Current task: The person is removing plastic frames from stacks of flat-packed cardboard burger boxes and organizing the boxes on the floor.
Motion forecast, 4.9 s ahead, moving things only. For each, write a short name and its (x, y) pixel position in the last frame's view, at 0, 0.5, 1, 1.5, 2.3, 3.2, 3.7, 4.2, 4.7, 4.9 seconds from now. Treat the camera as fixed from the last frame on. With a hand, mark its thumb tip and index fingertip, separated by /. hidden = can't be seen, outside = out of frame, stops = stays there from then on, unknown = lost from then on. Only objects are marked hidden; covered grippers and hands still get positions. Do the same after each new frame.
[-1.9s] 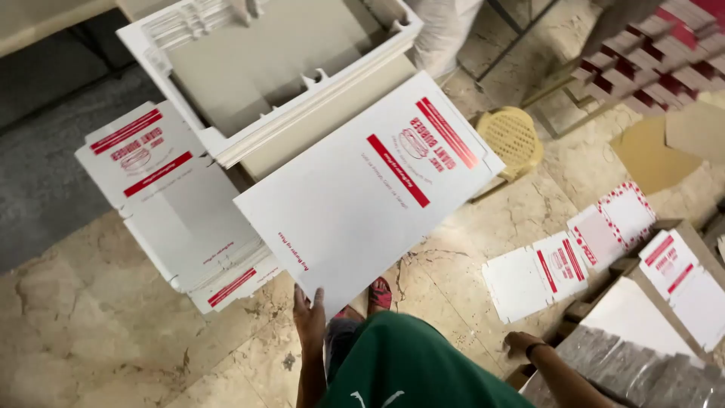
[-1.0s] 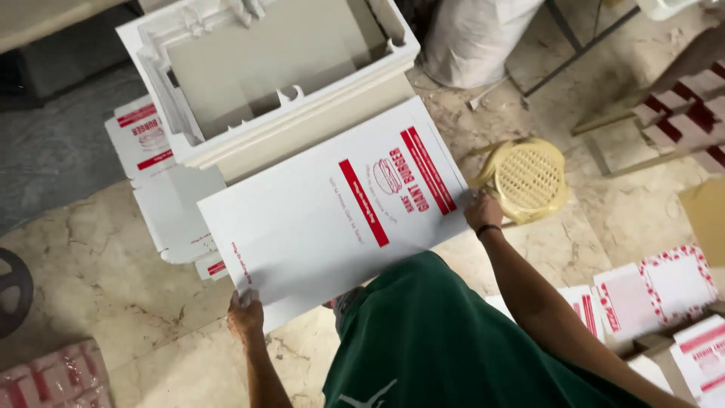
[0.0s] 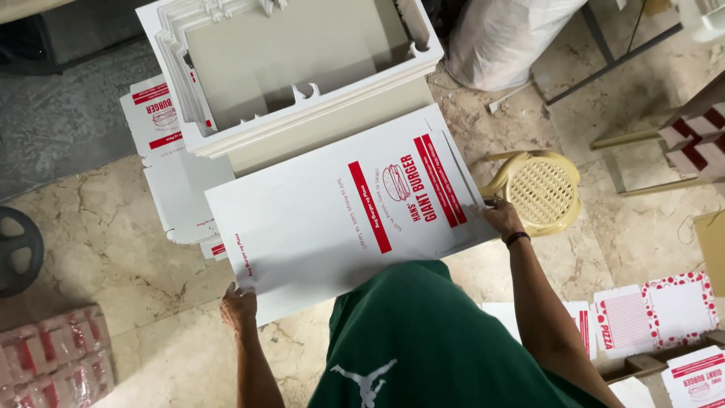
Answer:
bundle of white printed burger box sheets: (349, 212) (341, 215) (344, 209) (342, 212) (341, 211) (361, 212) (365, 210) (363, 207) (377, 204) (381, 205)
left hand: (250, 288)/(231, 282) (249, 287)/(239, 279) (284, 296)/(249, 284) (276, 290)/(243, 280) (345, 311)/(341, 306) (386, 262)/(399, 265) (382, 261)/(397, 272) (373, 264)/(389, 266) (371, 260)/(386, 264) (371, 260)/(383, 263)
right hand: (468, 206)/(478, 202) (468, 212)/(483, 206) (472, 213)/(487, 207) (484, 207)/(494, 204) (481, 200)/(490, 202) (483, 202)/(485, 191) (500, 235)/(498, 223) (489, 236)/(489, 228) (507, 233)/(500, 235) (501, 230)/(497, 235)

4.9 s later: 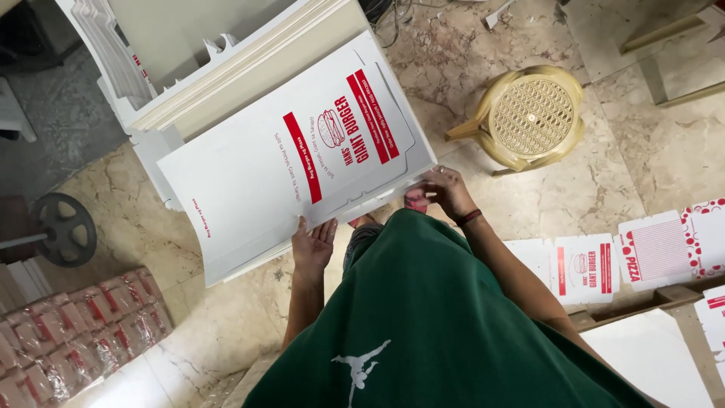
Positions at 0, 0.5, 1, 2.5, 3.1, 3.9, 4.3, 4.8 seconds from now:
bundle of white printed burger box sheets: (292, 159) (293, 157) (289, 160) (267, 156) (300, 167) (319, 181) (300, 208) (306, 208)
left hand: (297, 215)/(317, 216) (293, 213)/(312, 213) (287, 215)/(307, 216) (247, 206)/(250, 200) (318, 227)/(331, 224) (228, 251)/(223, 245) (211, 288)/(207, 278) (227, 298)/(223, 288)
right hand: (421, 171)/(420, 177) (429, 168)/(425, 171) (435, 162)/(441, 154) (400, 108)/(399, 106) (393, 123)/(390, 134) (399, 186)/(415, 178) (404, 207)/(411, 202) (427, 209)/(435, 213)

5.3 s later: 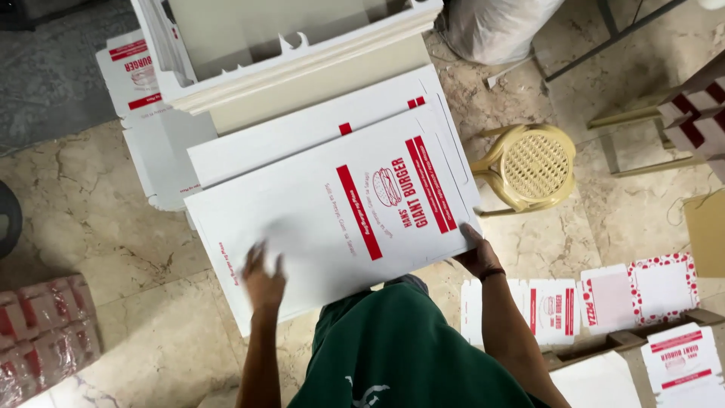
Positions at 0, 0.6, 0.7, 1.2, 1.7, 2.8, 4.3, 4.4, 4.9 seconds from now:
bundle of white printed burger box sheets: (334, 218) (329, 214) (329, 214) (329, 214) (326, 217) (329, 208) (337, 199) stops
left hand: (282, 256)/(265, 239) (454, 214)/(416, 177) (449, 215)/(417, 174) (427, 188)/(409, 151) (375, 143)/(372, 119) (412, 204)/(412, 153) (357, 261)/(388, 254) (356, 257)/(387, 252) (344, 254)/(381, 242)
right hand: (464, 224)/(458, 224) (460, 241)/(463, 262) (463, 243)/(471, 266) (470, 233)/(467, 250) (443, 137)/(454, 161) (401, 125)/(440, 130) (373, 269)/(374, 276) (370, 267)/(372, 276) (371, 265)/(378, 265)

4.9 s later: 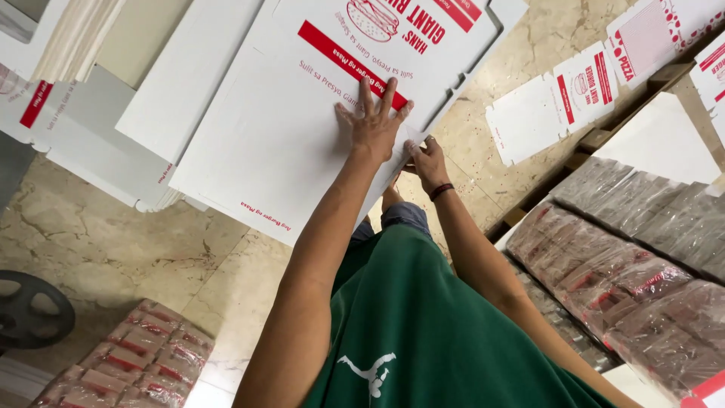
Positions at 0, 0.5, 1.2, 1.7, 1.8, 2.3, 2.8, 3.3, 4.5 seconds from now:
left hand: (377, 143)/(409, 106) (396, 140)/(405, 84) (392, 132)/(408, 79) (384, 148)/(423, 114) (386, 145)/(422, 116) (383, 143)/(402, 99) (383, 150)/(405, 97) (327, 213)/(342, 167) (308, 233)/(325, 189)
right hand: (408, 138)/(413, 134) (418, 138)/(408, 155) (402, 136)/(412, 164) (402, 135)/(415, 159) (402, 138)/(411, 160) (397, 139)/(411, 157) (407, 142)/(419, 158) (382, 200)/(395, 190) (327, 251)/(336, 264)

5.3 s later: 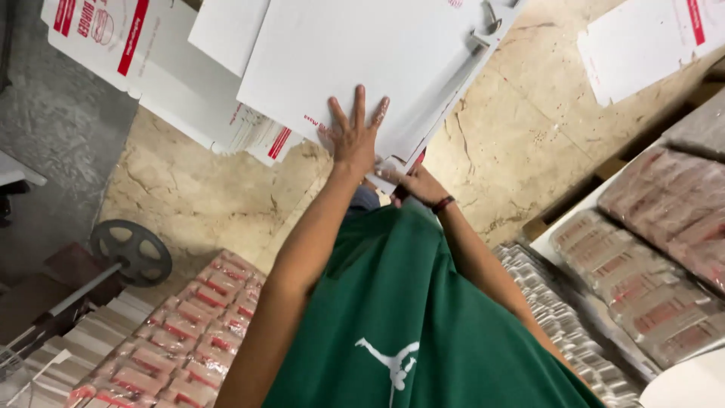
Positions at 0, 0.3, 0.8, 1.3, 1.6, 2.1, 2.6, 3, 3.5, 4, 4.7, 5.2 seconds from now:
bundle of white printed burger box sheets: (391, 14) (391, 14) (391, 14) (391, 14) (391, 14) (391, 14) outside outside outside outside (386, 5) (384, 7)
left hand: (367, 155)/(386, 101) (364, 149)/(387, 90) (362, 143)/(387, 88) (327, 132)/(332, 64) (345, 140)/(331, 64) (342, 132)/(336, 61) outside outside outside (384, 127)/(376, 119) (440, 96)/(452, 109) outside
right hand: (379, 175)/(383, 182) (375, 170)/(380, 181) (368, 170)/(375, 185) (386, 163)/(381, 164) (353, 177)/(354, 179) (379, 174)/(377, 179) (448, 63)/(450, 71) (453, 84)/(452, 93) (581, 13)/(569, 1) outside outside outside

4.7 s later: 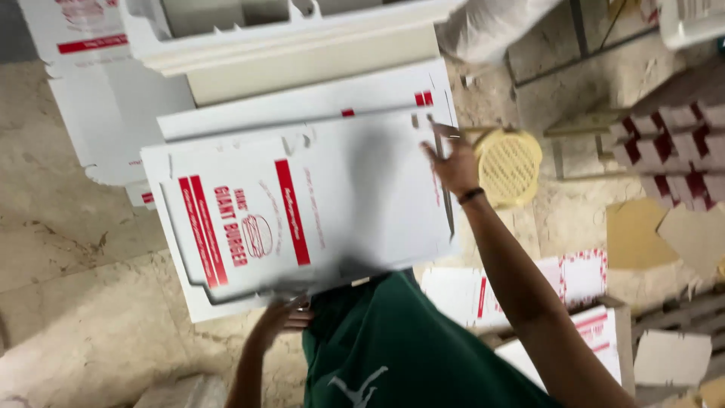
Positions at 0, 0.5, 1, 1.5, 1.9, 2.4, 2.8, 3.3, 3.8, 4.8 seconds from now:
bundle of white printed burger box sheets: (312, 210) (333, 210) (318, 210) (320, 205) (315, 203) (314, 200) (309, 199) stops
left hand: (306, 296)/(310, 306) (402, 246)/(402, 218) (371, 214)/(366, 177) (377, 208)/(370, 182) (293, 153)/(287, 110) (245, 153)/(246, 113) (440, 230)/(441, 191) (430, 226)/(436, 198) (441, 229)/(440, 189) (426, 229)/(440, 189)
right hand: (424, 144)/(433, 127) (457, 211)/(452, 222) (435, 151)/(440, 138) (460, 161)/(471, 138) (446, 147)/(451, 137) (463, 203)/(463, 206) (440, 208)/(454, 215) (473, 205)/(473, 228) (460, 217)/(449, 234) (448, 223)/(443, 251)

